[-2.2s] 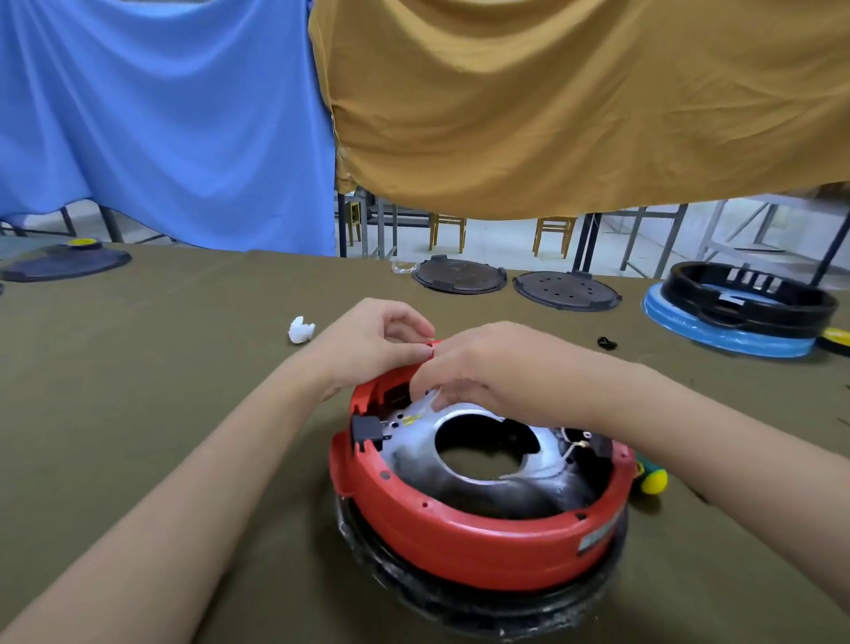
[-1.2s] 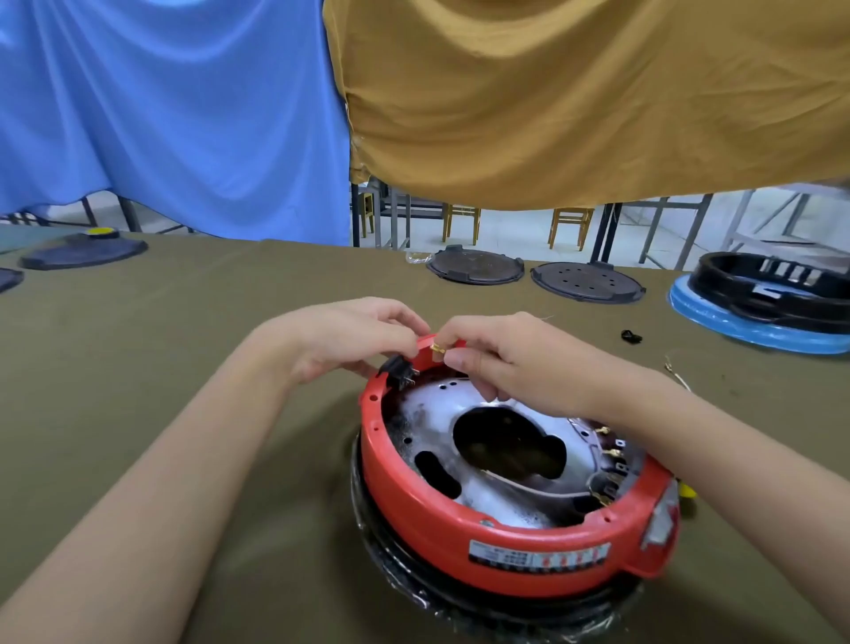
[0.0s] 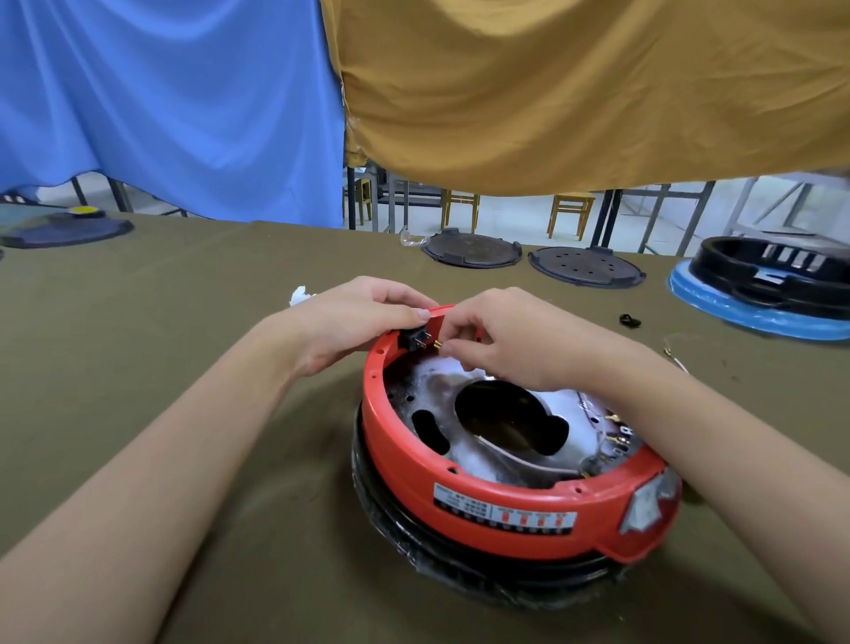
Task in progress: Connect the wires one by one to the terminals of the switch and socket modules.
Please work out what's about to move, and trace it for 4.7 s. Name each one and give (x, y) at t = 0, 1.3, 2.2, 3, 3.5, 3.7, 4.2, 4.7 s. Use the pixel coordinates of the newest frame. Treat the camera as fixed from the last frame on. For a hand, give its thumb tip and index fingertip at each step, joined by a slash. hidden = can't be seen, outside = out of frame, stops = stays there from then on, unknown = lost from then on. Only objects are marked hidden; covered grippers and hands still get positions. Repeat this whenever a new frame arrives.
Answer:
long white wire harness with brass terminals: (591, 414) (603, 439) (600, 442) (599, 444) (604, 445) (602, 444) (604, 441) (603, 435)
left hand: (424, 319)/(443, 318) (400, 324)/(419, 323) (404, 324)/(420, 322) (402, 325)/(420, 323) (404, 324)/(421, 323) (404, 324)/(421, 323) (404, 325)/(420, 322) (410, 327)/(424, 322)
right hand: (443, 345)/(447, 359) (440, 343)/(436, 353) (441, 343)/(437, 358) (425, 342)/(424, 352) (435, 349)/(440, 365) (434, 346)/(448, 363) (430, 346)/(440, 364) (425, 346)/(436, 359)

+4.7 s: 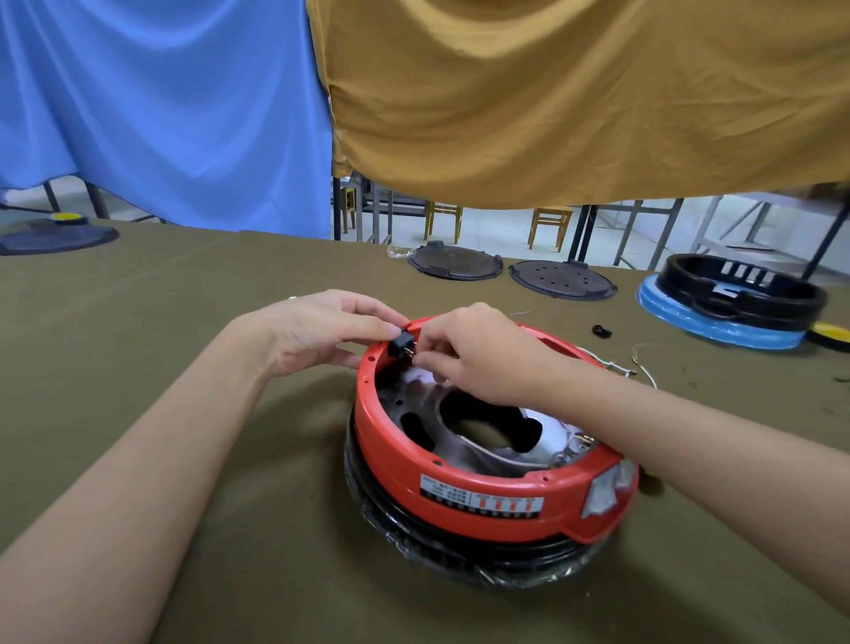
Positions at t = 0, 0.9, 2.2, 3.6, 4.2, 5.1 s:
red round appliance housing: (491, 449) (477, 438) (463, 427) (478, 454) (469, 449) (468, 451)
long white wire harness with brass terminals: (574, 436) (538, 365) (517, 373) stops
left hand: (400, 338)/(413, 333) (444, 354)/(464, 353) (389, 321)/(379, 323) (411, 332)/(382, 345) (385, 340)/(381, 335) (386, 338)/(374, 337)
right hand: (414, 355)/(424, 368) (495, 305)/(495, 310) (516, 349)/(507, 310) (553, 408)/(506, 346) (526, 406)/(510, 311) (531, 429)/(504, 396)

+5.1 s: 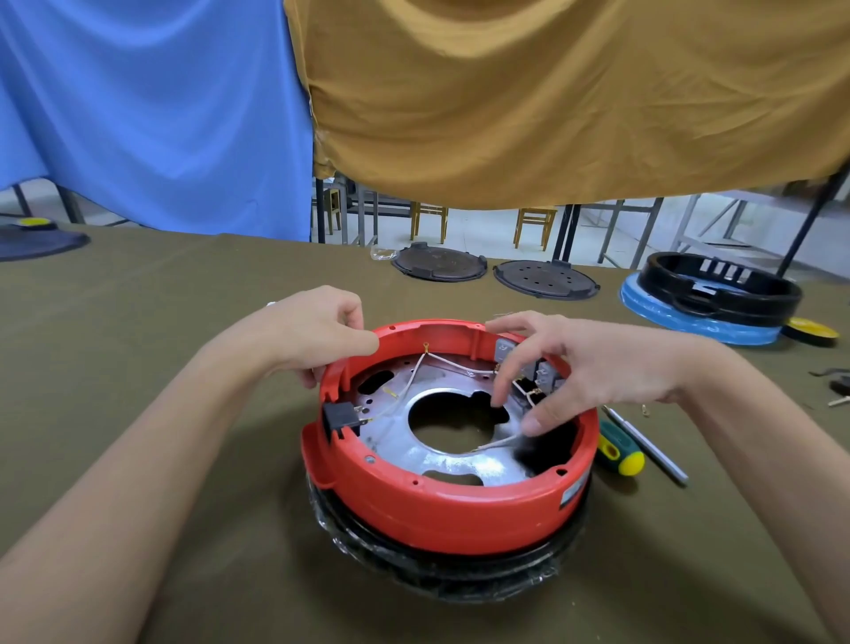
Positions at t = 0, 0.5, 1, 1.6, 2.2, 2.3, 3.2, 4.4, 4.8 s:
red round appliance housing: (452, 457) (458, 457) (449, 463) (410, 463) (441, 432) (450, 440) (472, 467) (485, 486) (491, 506)
long white wire harness with brass terminals: (462, 368) (461, 367) (417, 422) stops
short white wire with brass terminals: hidden hidden hidden (577, 355) (583, 328) (587, 309) (480, 320) (508, 299) (478, 343)
left hand: (366, 343)/(353, 342) (369, 348)/(354, 346) (373, 348)/(374, 343) (365, 332)/(362, 339) (356, 341)/(360, 342) (363, 346)/(366, 347) (454, 295)/(448, 276) (418, 359)/(431, 357) (450, 346)/(450, 326)
right hand: (514, 435)/(485, 401) (507, 415)/(508, 417) (527, 314)/(507, 295) (577, 364)/(579, 372) (584, 306)/(589, 310) (586, 282)/(591, 282) (475, 310)/(478, 295) (500, 314)/(489, 292) (469, 345)/(466, 337)

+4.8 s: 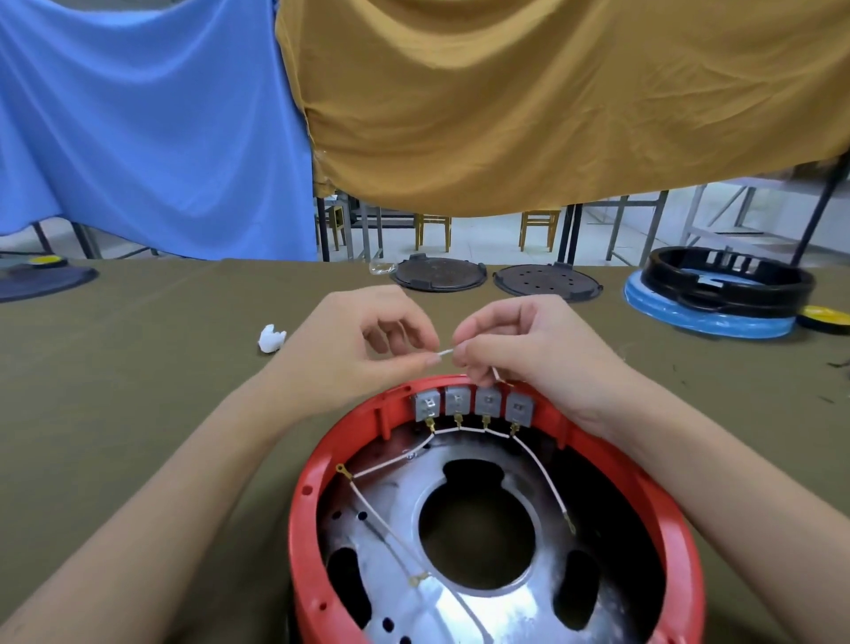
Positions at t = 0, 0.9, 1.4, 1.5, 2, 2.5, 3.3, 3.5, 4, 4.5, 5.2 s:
short white wire with brass terminals: (467, 356) (447, 399) (460, 412) (460, 414) (461, 407) (458, 403) (460, 414) (455, 410) (454, 406) (453, 413) (466, 414)
left hand: (439, 361)/(437, 340) (426, 394)/(436, 375) (415, 399)/(430, 356) (424, 409)/(430, 361) (439, 404)/(432, 362) (439, 398)/(429, 367) (448, 412)/(445, 360) (446, 415)/(439, 366) (445, 414)/(441, 393) (447, 421)/(426, 375) (447, 414)/(420, 359)
right hand: (458, 358)/(454, 351) (443, 394)/(447, 403) (446, 403)/(448, 414) (443, 405)/(447, 415) (441, 396)/(444, 407) (442, 387)/(448, 400) (440, 393)/(445, 406) (443, 392)/(444, 405) (444, 399)/(441, 408) (445, 400)/(442, 412) (447, 399)/(447, 412)

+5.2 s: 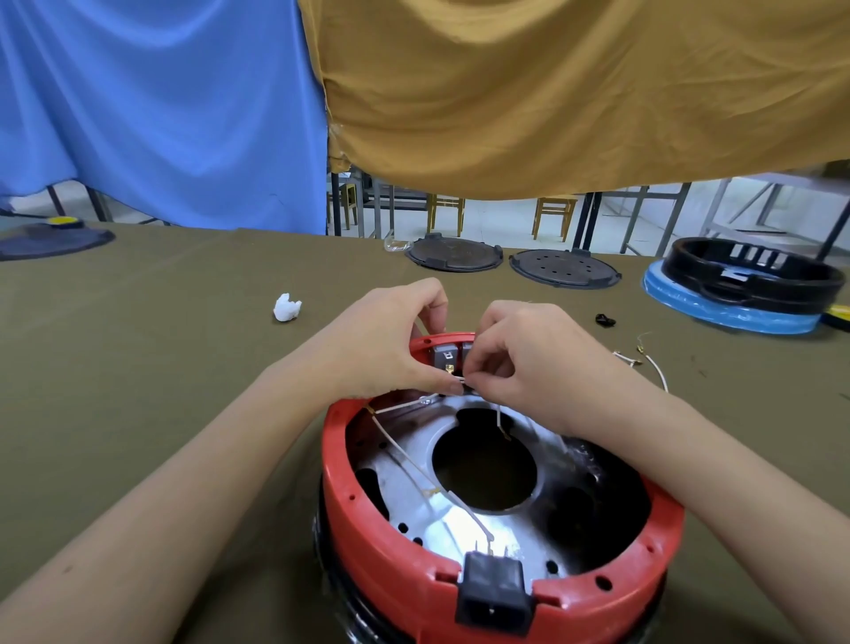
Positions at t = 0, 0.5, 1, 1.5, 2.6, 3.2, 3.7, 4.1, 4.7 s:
left hand: (465, 388)/(440, 331) (467, 388)/(439, 333) (463, 379)/(439, 333) (455, 372)/(458, 336) (456, 377)/(458, 380) (450, 373)/(451, 376) (447, 375)/(447, 377) (445, 376)/(444, 376) (442, 379)/(439, 378)
right hand: (465, 373)/(464, 386) (471, 372)/(466, 388) (469, 365)/(465, 380) (471, 361)/(470, 378) (476, 386)/(487, 369) (476, 385)/(484, 380) (479, 388)/(473, 398) (475, 386)/(477, 389) (477, 383)/(481, 384)

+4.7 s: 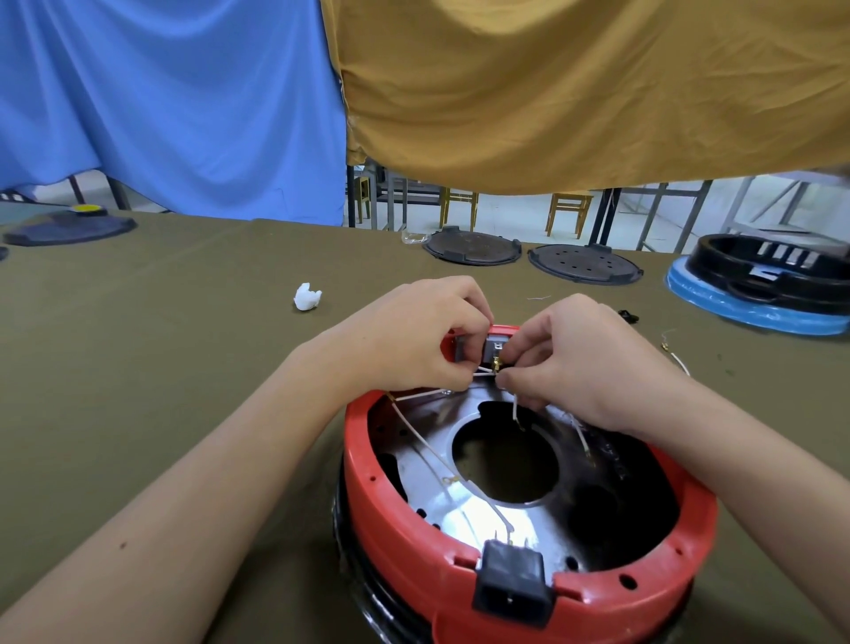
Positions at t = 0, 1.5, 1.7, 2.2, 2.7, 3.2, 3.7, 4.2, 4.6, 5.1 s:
red round appliance housing: (523, 483) (524, 483) (524, 483) (524, 481) (526, 477) (517, 478) (505, 479) stops
left hand: (468, 371)/(465, 369) (470, 369)/(469, 369) (470, 367)/(471, 368) (476, 356)/(491, 324) (473, 361)/(488, 325) (461, 360)/(492, 341) (473, 357)/(473, 362) (471, 358)/(474, 357) (472, 367)/(488, 360) (469, 360)/(493, 356)
right hand: (503, 375)/(508, 376) (504, 360)/(495, 373) (503, 357)/(500, 366) (497, 356)/(491, 334) (487, 369)/(482, 329) (507, 349)/(491, 321) (508, 357)/(492, 331) (510, 350)/(498, 338) (508, 356)/(500, 349) (505, 354)/(497, 347)

